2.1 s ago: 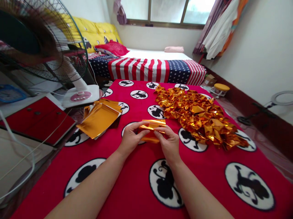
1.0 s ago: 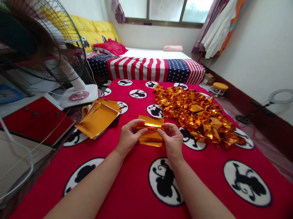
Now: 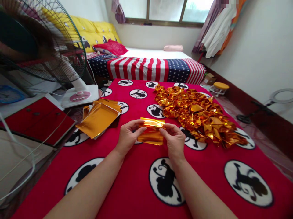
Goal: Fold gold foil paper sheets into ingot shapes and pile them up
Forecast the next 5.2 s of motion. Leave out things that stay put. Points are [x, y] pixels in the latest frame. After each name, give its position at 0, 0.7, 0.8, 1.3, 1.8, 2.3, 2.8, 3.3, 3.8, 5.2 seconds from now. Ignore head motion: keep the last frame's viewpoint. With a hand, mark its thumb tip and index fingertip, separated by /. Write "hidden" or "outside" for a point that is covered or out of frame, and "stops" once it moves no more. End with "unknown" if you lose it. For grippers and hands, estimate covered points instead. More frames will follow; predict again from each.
gold foil paper sheet with white back: [152, 130] [152, 131] [152, 131] [152, 131] [151, 132] [152, 132] [152, 136] [150, 139] stops
left hand: [147, 128]/[144, 122] [146, 127]/[144, 124] [146, 127]/[144, 125] [145, 127]/[144, 125] [145, 127]/[144, 125] [144, 127]/[144, 126] [146, 128]/[145, 128] [149, 132]/[149, 132] stops
right hand: [160, 128]/[164, 127] [160, 128]/[164, 126] [160, 128]/[164, 126] [161, 128]/[164, 128] [161, 128]/[164, 129] [162, 128]/[163, 129] [162, 129]/[163, 131] [157, 131]/[159, 132] [156, 132]/[157, 133] [157, 131]/[157, 135]

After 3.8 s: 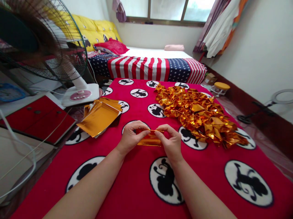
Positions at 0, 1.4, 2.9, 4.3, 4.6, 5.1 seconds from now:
left hand: [151, 131]/[150, 131] [149, 129]/[148, 130] [145, 130]/[147, 132] [148, 128]/[148, 130] [151, 130]/[149, 132] [145, 125]/[144, 127]
right hand: [157, 131]/[158, 132] [158, 131]/[158, 134] [158, 133]/[160, 138] [154, 133]/[154, 133] [156, 134]/[156, 137] [157, 131]/[157, 130]

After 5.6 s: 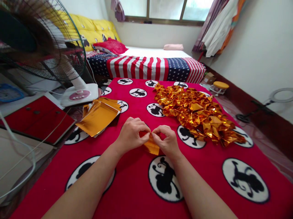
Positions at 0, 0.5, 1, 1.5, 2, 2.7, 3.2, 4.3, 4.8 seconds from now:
gold foil paper sheet with white back: [152, 145] [152, 138] [151, 126] [151, 129] [147, 134] [152, 123] [148, 131] [147, 134] [147, 135]
left hand: [148, 133]/[149, 134] [135, 124]/[136, 125] [149, 127]/[148, 125] [148, 130]/[149, 128] [147, 135]/[141, 137] [139, 117]/[140, 113] [143, 122]/[140, 114] [142, 129]/[138, 120] [138, 128]/[145, 129]
right hand: [154, 133]/[155, 138] [160, 129]/[161, 132] [164, 125]/[162, 123] [164, 125]/[160, 122] [159, 127]/[159, 120] [158, 126]/[158, 125] [161, 124]/[157, 125] [158, 129]/[161, 127] [161, 134]/[154, 132]

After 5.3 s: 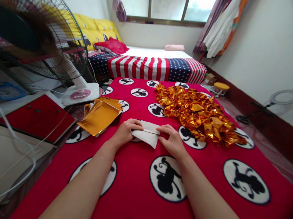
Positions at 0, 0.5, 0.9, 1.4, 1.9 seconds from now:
left hand: [143, 137]/[145, 131] [144, 141]/[148, 134] [145, 132]/[143, 139] stops
right hand: [160, 136]/[156, 130] [160, 138]/[154, 135] [157, 134]/[154, 136] [158, 139]/[158, 141] [160, 138]/[160, 142]

